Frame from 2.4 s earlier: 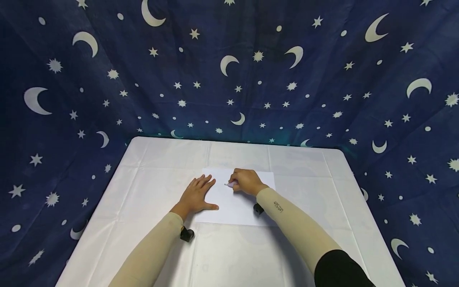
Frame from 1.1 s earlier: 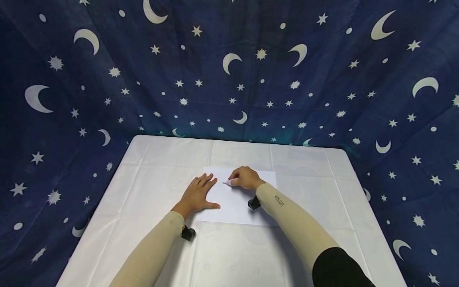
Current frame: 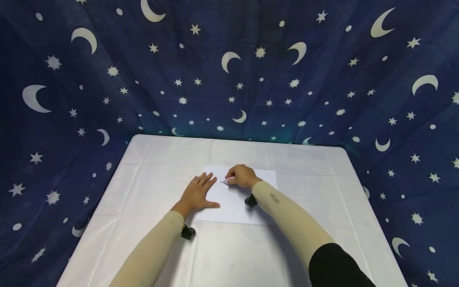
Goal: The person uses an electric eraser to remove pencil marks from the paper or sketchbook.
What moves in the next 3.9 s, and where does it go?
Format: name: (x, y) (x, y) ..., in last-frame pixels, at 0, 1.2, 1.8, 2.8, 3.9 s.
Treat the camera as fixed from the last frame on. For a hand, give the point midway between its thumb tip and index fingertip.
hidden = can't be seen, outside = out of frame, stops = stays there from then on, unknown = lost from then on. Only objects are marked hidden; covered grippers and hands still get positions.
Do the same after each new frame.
small pink electric eraser: (227, 181) (244, 181) (262, 185) (288, 187) (290, 189)
right hand: (228, 182) (244, 183) (264, 186) (288, 187) (290, 190)

